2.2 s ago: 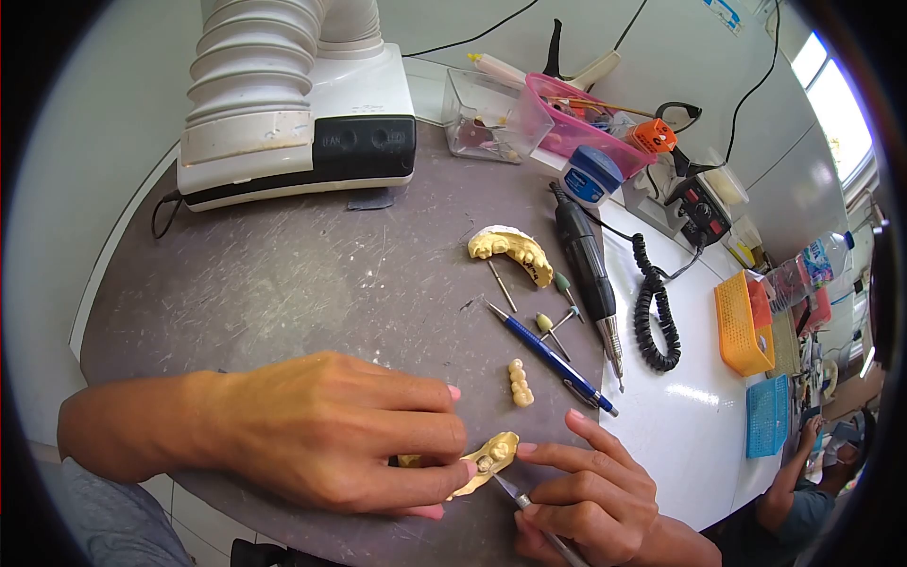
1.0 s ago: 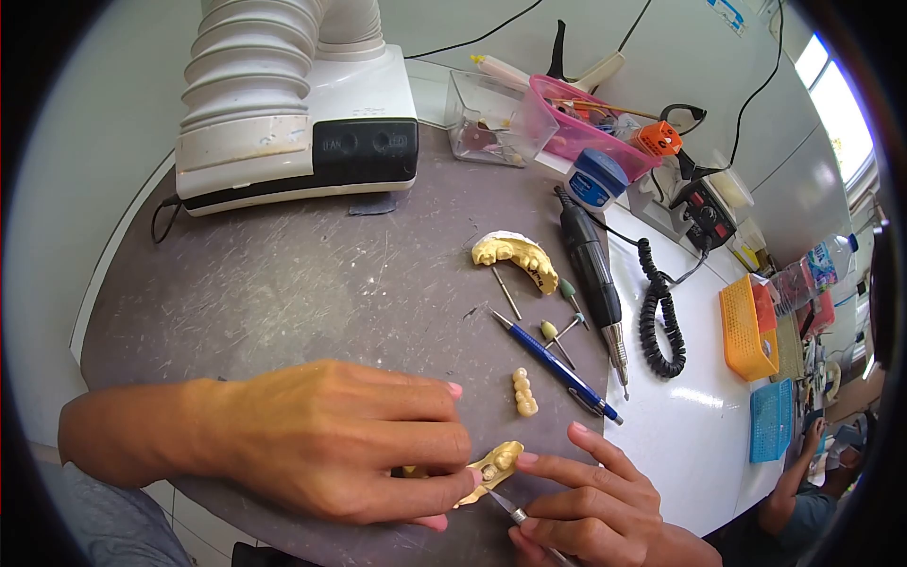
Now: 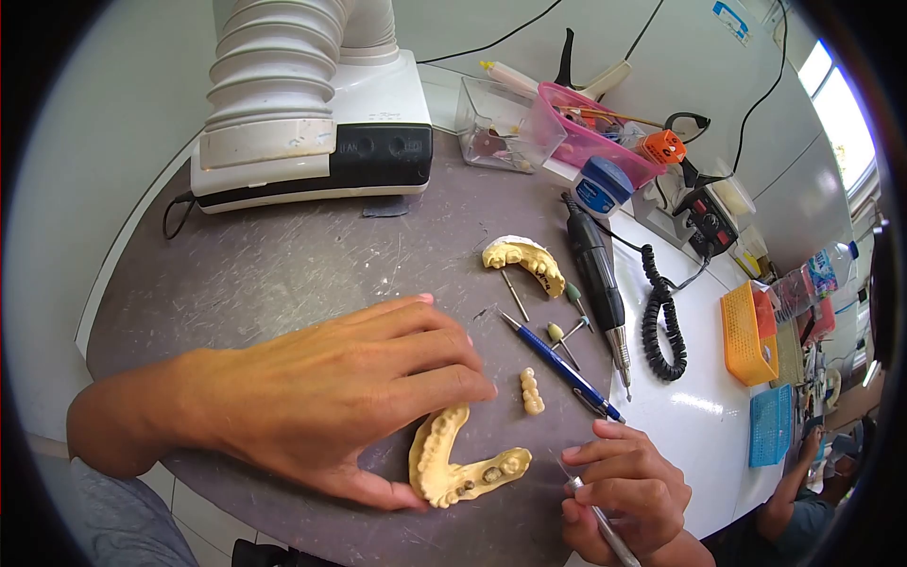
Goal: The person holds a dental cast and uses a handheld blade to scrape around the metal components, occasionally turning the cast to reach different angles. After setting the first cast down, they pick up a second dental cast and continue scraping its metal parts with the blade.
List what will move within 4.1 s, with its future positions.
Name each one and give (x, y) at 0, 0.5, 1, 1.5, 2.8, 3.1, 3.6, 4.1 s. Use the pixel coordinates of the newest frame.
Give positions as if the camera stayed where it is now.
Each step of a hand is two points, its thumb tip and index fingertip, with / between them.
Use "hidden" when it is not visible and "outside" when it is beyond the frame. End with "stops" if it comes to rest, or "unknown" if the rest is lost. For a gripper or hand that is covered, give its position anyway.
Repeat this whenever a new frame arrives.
yellow dental cast with metal posts: (446, 475) (475, 448) (467, 483) (498, 403) (500, 410) stops
silver craft knife: (598, 516) (554, 522) (574, 517) (562, 523) (567, 497) stops
left hand: (413, 506)/(498, 392) (451, 507)/(529, 404) (447, 508)/(561, 438) (424, 410)/(536, 368) (462, 442)/(519, 383) stops
right hand: (568, 495)/(589, 491) (533, 510)/(558, 517) (542, 499)/(563, 494) (532, 514)/(551, 503) (517, 490)/(543, 475) (517, 482)/(541, 467) stops

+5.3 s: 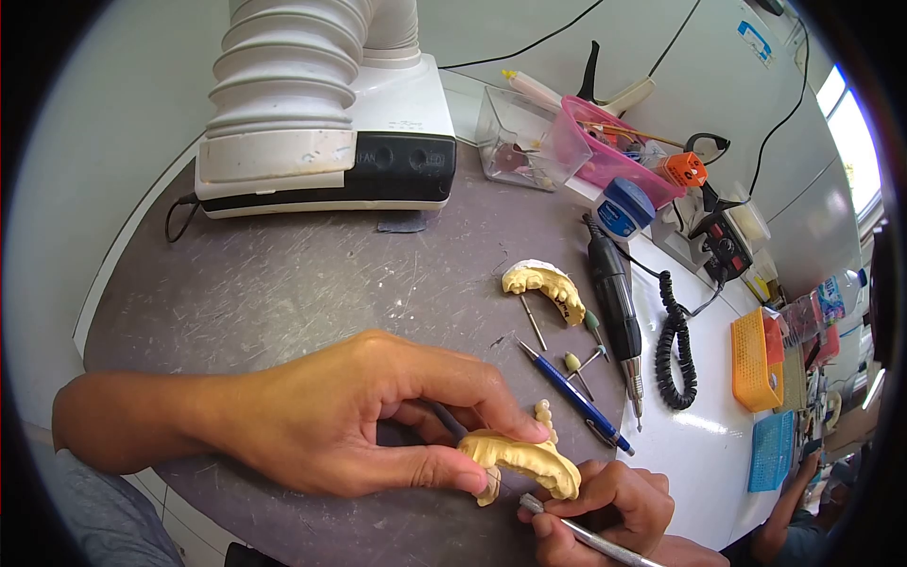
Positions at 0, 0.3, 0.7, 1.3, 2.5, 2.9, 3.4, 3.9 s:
yellow dental cast with metal posts: (516, 459) (514, 461) (511, 465) (503, 474) (508, 471) (508, 471) (506, 476) (503, 481)
left hand: (472, 494)/(535, 436) (466, 503)/(531, 440) (462, 512)/(529, 448) (448, 522)/(519, 447) (453, 514)/(525, 453) (454, 520)/(523, 454) (450, 526)/(514, 461) (445, 534)/(523, 459)

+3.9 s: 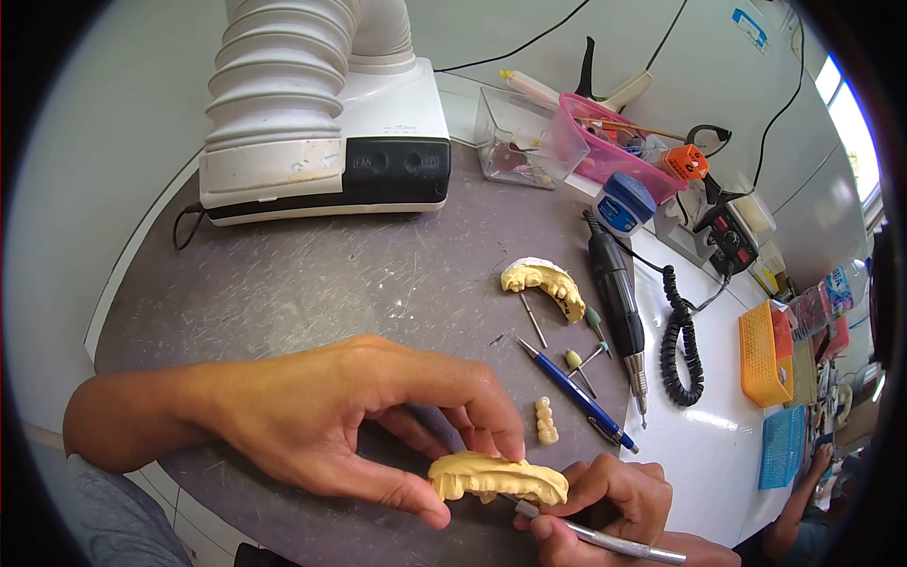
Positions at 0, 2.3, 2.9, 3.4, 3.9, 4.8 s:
yellow dental cast with metal posts: (496, 478) (496, 478) (489, 472) (467, 508) (467, 537) outside
silver craft knife: (585, 533) (584, 533) (617, 532) outside outside outside
left hand: (438, 529)/(517, 455) (436, 528)/(516, 455) (437, 530)/(528, 428) outside/(513, 464) outside/(451, 546) outside/(472, 504)
right hand: (527, 531)/(549, 511) (529, 529)/(549, 512) (580, 531)/(591, 516) outside/(620, 543) outside outside

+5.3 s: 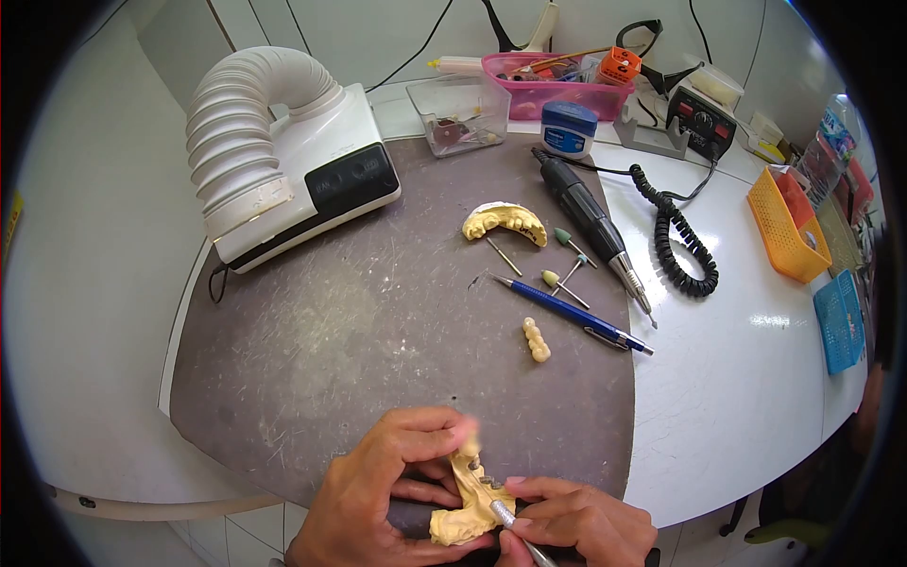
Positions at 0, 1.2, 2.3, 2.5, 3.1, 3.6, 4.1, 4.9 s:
silver craft knife: (519, 532) (546, 535) (536, 534) (535, 535) (557, 542) (541, 544) (520, 537) (521, 534)
left hand: (487, 537)/(464, 429) (483, 538)/(465, 422) (477, 544)/(486, 448) (476, 542)/(486, 448) (480, 542)/(491, 451) (475, 526)/(472, 448) (465, 521)/(476, 453) (472, 523)/(478, 455)
right hand: (498, 530)/(525, 528) (524, 542)/(553, 532) (526, 539)/(549, 537) (522, 539)/(546, 536) (542, 545)/(561, 540) (524, 550)/(544, 544) (487, 535)/(515, 536) (486, 533)/(509, 532)

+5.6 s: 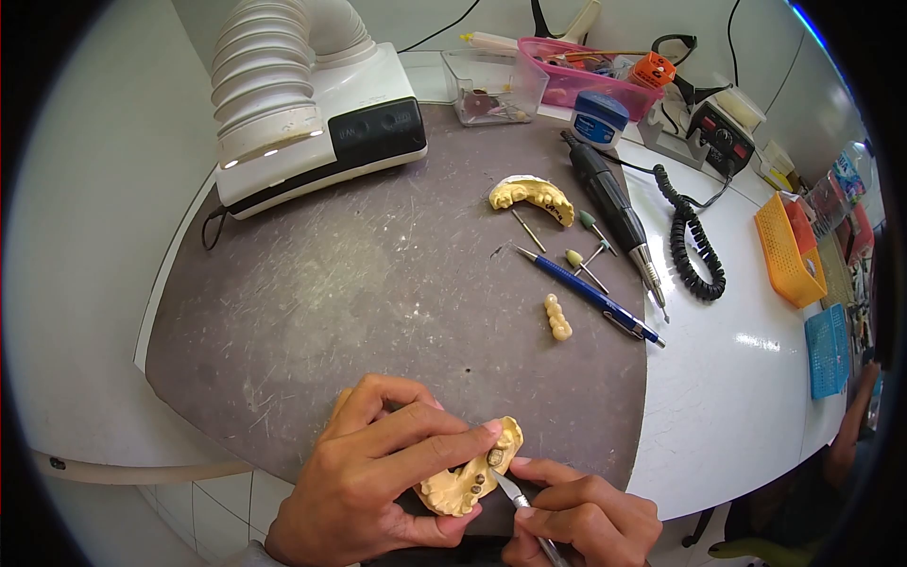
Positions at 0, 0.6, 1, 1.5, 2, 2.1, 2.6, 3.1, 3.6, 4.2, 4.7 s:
yellow dental cast with metal posts: (471, 478) (470, 477) (469, 478) (468, 478) (470, 478) (471, 478) (470, 478) (469, 478) (504, 496) (533, 465) (530, 439)
silver craft knife: (533, 520) (536, 519) (534, 520) (530, 517) (533, 519) (535, 521) (531, 521) (554, 518) (607, 523) (539, 549) (541, 539)
right hand: (506, 517)/(538, 521) (505, 523)/(538, 523) (509, 524)/(542, 525) (504, 518)/(538, 522) (510, 516)/(540, 524) (512, 518)/(541, 525) (505, 520)/(537, 524) (529, 514)/(558, 518) (573, 528)/(606, 514) outside outside/(574, 558)

